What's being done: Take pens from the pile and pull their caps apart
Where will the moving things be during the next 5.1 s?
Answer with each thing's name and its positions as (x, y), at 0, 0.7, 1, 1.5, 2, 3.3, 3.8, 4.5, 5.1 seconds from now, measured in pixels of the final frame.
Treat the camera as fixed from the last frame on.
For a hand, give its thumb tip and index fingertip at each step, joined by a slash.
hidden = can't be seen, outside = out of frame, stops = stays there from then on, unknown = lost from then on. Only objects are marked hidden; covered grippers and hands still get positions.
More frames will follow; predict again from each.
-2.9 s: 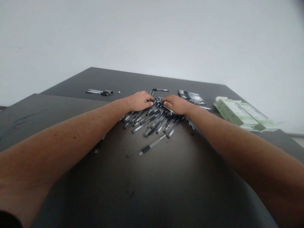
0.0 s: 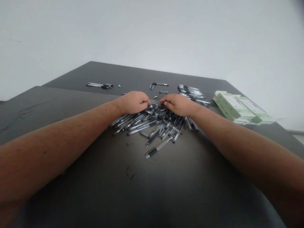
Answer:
clear pen with black grip: hidden hidden hidden hidden hidden (79, 153) (88, 141) (97, 129) (90, 131)
clear pen with black grip: hidden hidden hidden hidden hidden (91, 132) (98, 117) (108, 120) (109, 121)
left hand: (146, 103)/(150, 106) (148, 102)/(150, 105) (149, 102)/(150, 105) (148, 102)/(149, 106) (149, 100)/(148, 104) (53, 139)/(73, 113) (102, 136)/(101, 120) (115, 107)/(114, 98) (118, 105)/(121, 99)
right hand: (165, 103)/(159, 103) (160, 97)/(156, 98) (166, 99)/(163, 100) (169, 106)/(165, 107) (182, 102)/(177, 101) (215, 123)/(211, 122) (213, 124)/(207, 123) (222, 114)/(216, 111) (207, 105)/(205, 103)

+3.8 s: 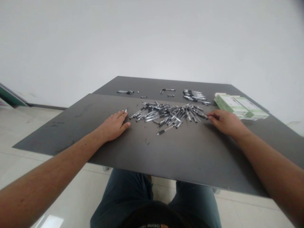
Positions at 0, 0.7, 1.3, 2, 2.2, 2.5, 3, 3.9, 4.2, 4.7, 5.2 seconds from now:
pile of black and clear pens: (167, 114) (167, 114) (167, 114) (167, 114) (167, 114) (165, 113) (167, 114) (169, 117) (171, 119) (171, 122) (172, 121)
clear pen with black grip: (121, 125) (125, 118) (121, 120) (126, 117) stops
clear pen with black grip: (126, 111) (132, 113) (132, 115) (132, 116) (132, 116) hidden hidden hidden hidden hidden hidden
left hand: (129, 122)/(127, 114) (137, 104)/(135, 100) (138, 104)/(139, 101) (143, 103)/(143, 98) (148, 102)/(150, 97) (155, 105)/(158, 101) (159, 111)/(162, 106) (166, 110)/(167, 102) (168, 114)/(171, 109) (168, 118)/(172, 112) (166, 116)/(170, 109)
right hand: (209, 117)/(206, 118) (217, 109)/(213, 107) (207, 104)/(206, 103) (201, 103)/(198, 101) (194, 104)/(190, 100) (188, 106)/(183, 104) (184, 112)/(180, 109) (180, 109)/(177, 103) (178, 112)/(172, 107) (178, 116)/(173, 110) (182, 112)/(177, 107)

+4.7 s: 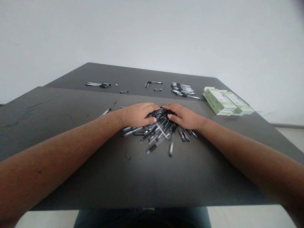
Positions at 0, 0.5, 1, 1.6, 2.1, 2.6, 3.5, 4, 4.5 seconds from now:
clear pen cap with black clip: (124, 92) (124, 92) (124, 92) (124, 92) (127, 91) (117, 91) (96, 111) (97, 113) (98, 115)
left hand: (156, 119)/(159, 111) (153, 118)/(157, 108) (131, 121)/(136, 109) (111, 103)/(114, 102) (125, 92)/(129, 91) (114, 92)/(118, 90) (99, 116)/(103, 112) (119, 109)/(121, 106) (142, 103)/(138, 105)
right hand: (167, 116)/(161, 109) (172, 111)/(166, 104) (194, 110)/(188, 104) (202, 102)/(199, 100) (199, 109)/(197, 106) (196, 111)/(194, 109) (194, 111)/(192, 110) (195, 110)/(193, 109) (195, 101)/(195, 101)

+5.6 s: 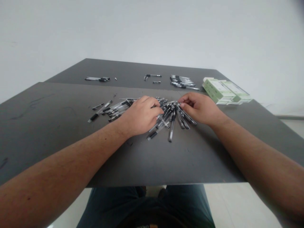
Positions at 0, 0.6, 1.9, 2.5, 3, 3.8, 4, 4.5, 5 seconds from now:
clear pen with black grip: hidden hidden (188, 92) (184, 96) (185, 97) (183, 98) stops
left hand: (155, 116)/(161, 114) (161, 117)/(161, 117) (154, 106)/(159, 100) (144, 104)/(150, 105) (143, 111)/(147, 113) (149, 109)/(149, 111) (150, 109)/(149, 111) (149, 112)/(150, 112) (155, 121)/(155, 119)
right hand: (181, 106)/(178, 104) (181, 106)/(177, 105) (186, 98)/(185, 95) (187, 101)/(183, 100) (185, 100)/(183, 102) (184, 101)/(182, 103) (183, 101)/(182, 104) stops

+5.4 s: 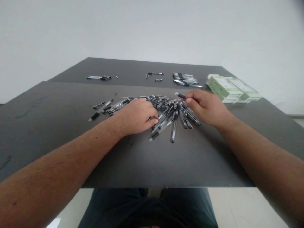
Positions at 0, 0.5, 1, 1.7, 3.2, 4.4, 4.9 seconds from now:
clear pen with black grip: (185, 98) (185, 99) (185, 98) (177, 115) (180, 119) (176, 106) (180, 102)
thin pen refill: hidden hidden hidden hidden (167, 115) (161, 105) (158, 102)
left hand: (157, 120)/(155, 120) (157, 115)/(156, 117) (158, 113)/(157, 115) (164, 116)/(164, 116) (160, 114)/(160, 117) (154, 106)/(156, 108) (150, 103)/(151, 106)
right hand: (186, 100)/(185, 103) (185, 101)/(184, 104) (185, 101)/(185, 104) (171, 121)/(161, 105) (181, 119)/(172, 120) (183, 106)/(180, 110) (183, 105)/(182, 104)

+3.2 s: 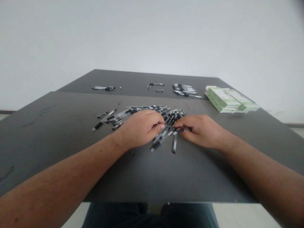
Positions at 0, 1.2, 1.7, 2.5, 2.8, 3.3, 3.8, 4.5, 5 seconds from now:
clear pen with black grip: (181, 130) (177, 116) (180, 112) (181, 107) stops
thin pen refill: (169, 126) (162, 116) (160, 113) (156, 108) stops
left hand: (162, 125)/(162, 127) (156, 117)/(157, 118) (152, 115)/(153, 117) (144, 108)/(144, 111) stops
right hand: (181, 130)/(173, 130) (183, 117)/(180, 120) (184, 116)/(182, 114) (189, 111)/(187, 110) stops

